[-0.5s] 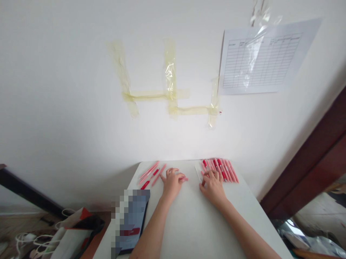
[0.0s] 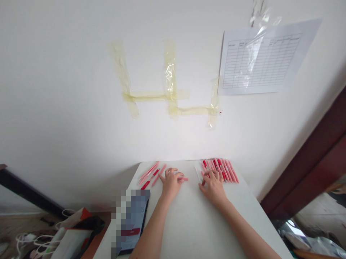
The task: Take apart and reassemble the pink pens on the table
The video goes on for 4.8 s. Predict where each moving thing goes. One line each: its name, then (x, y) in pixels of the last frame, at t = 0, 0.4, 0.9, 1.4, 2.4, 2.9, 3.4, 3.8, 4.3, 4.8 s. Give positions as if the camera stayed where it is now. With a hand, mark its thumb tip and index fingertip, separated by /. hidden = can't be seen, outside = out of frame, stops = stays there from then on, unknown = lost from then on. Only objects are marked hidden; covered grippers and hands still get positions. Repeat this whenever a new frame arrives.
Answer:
small pink pen plunger: hidden hidden (193, 185) (193, 187) (196, 184) (197, 182) (197, 182) (197, 183) (199, 182) (200, 181)
left hand: (182, 180)/(184, 177) (178, 181)/(180, 179) (186, 184)/(188, 183) (189, 185)/(189, 182) (178, 181)/(183, 183) (181, 181)/(187, 183) (180, 180)/(187, 178) (191, 184)/(194, 181) (188, 181)/(190, 180) (186, 182)/(189, 181)
right hand: (201, 183)/(204, 185) (204, 180)/(204, 178) (197, 186)/(196, 183) (195, 187)/(194, 187) (197, 184)/(197, 184) (198, 183)/(198, 183) (199, 183)/(199, 183) (197, 184)/(197, 183) (199, 183)/(200, 183) (200, 182)/(200, 182)

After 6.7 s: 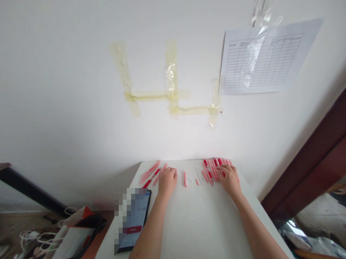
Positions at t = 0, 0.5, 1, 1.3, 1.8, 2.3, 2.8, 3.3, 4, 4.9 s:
white pen refill: (198, 175) (198, 175) (198, 175) (198, 175) (199, 175) (198, 171) (189, 172) (190, 174) (192, 175) (195, 177)
left hand: (175, 172)/(177, 173) (175, 173)/(177, 176) (183, 176)/(186, 172) (192, 174)/(198, 171) (195, 171)/(198, 173) (189, 166)/(191, 169) (180, 171)/(181, 173) (182, 174)/(183, 175) (184, 176)/(185, 176) (187, 177)/(187, 178)
right hand: (219, 171)/(216, 168) (223, 170)/(221, 169) (209, 176)/(209, 176) (205, 179)/(205, 179) (205, 178)/(205, 179) (206, 177)/(206, 178) (204, 179)/(204, 180) (206, 177)/(205, 177) stops

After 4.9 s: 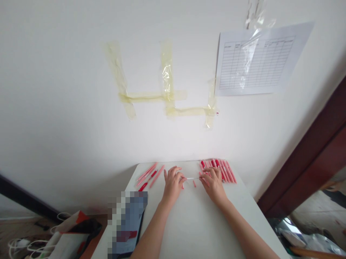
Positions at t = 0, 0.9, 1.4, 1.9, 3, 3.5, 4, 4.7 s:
pink pen lower barrel: (201, 176) (202, 178) (200, 178) (200, 175) (200, 175) (200, 177) (199, 178) (196, 180)

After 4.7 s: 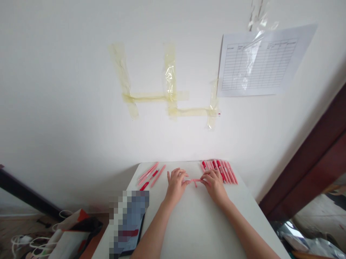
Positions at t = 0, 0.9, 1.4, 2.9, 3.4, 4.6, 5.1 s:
white pen refill: (191, 181) (190, 179) (191, 173) (197, 171) stops
left hand: (189, 181)/(188, 178) (185, 180)/(187, 181) (183, 179)/(186, 170) (187, 184)/(189, 184) (187, 182)/(189, 182) (187, 183)/(189, 182) (191, 184)/(192, 184)

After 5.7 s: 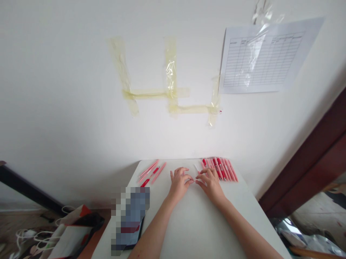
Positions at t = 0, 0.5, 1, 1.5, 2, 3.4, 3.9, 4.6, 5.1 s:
small pink pen plunger: (196, 180) (195, 180) (197, 178) (198, 177) (196, 177) (196, 179) (196, 178) (193, 175) (192, 171)
left hand: (192, 182)/(193, 182) (192, 182)/(192, 182) (179, 179)/(185, 176) (181, 181)/(185, 180) (185, 181)/(188, 179) (188, 182)/(191, 179) (189, 182)/(191, 179) (187, 180)/(188, 176) (188, 178)/(189, 175)
right hand: (198, 181)/(196, 178) (197, 182)/(196, 181) (200, 179)/(199, 178) (201, 178)/(201, 177) (201, 178)/(201, 178) (200, 179)/(198, 177) (201, 179)/(197, 176) (202, 177)/(201, 173) (203, 177)/(202, 173)

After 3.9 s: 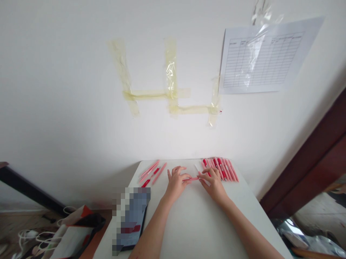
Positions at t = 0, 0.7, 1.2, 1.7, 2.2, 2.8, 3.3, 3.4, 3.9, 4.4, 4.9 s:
pink pen upper barrel: (190, 179) (189, 177) (190, 175) (189, 176) (186, 174) (185, 172) (187, 174) (187, 174) stops
white pen refill: (197, 168) (197, 168) (197, 168) (197, 169) (193, 169) (197, 171) (196, 173) (195, 173) (195, 175) (195, 175) hidden
small pink pen plunger: (196, 178) (193, 175) (193, 172) (193, 174) (191, 173) hidden hidden hidden hidden hidden hidden
left hand: (189, 183)/(192, 179) (188, 180)/(189, 177) (189, 178)/(190, 175) (189, 178)/(189, 176) (186, 176)/(187, 174) (184, 176)/(185, 173) (185, 177)/(187, 174) (186, 177)/(188, 175) stops
right hand: (201, 179)/(197, 176) (203, 178)/(201, 174) (203, 177)/(203, 173) (202, 179)/(204, 178) (205, 175)/(206, 174) (211, 172)/(210, 170) (209, 173)/(208, 171) (208, 174)/(207, 171) (207, 175)/(206, 172) stops

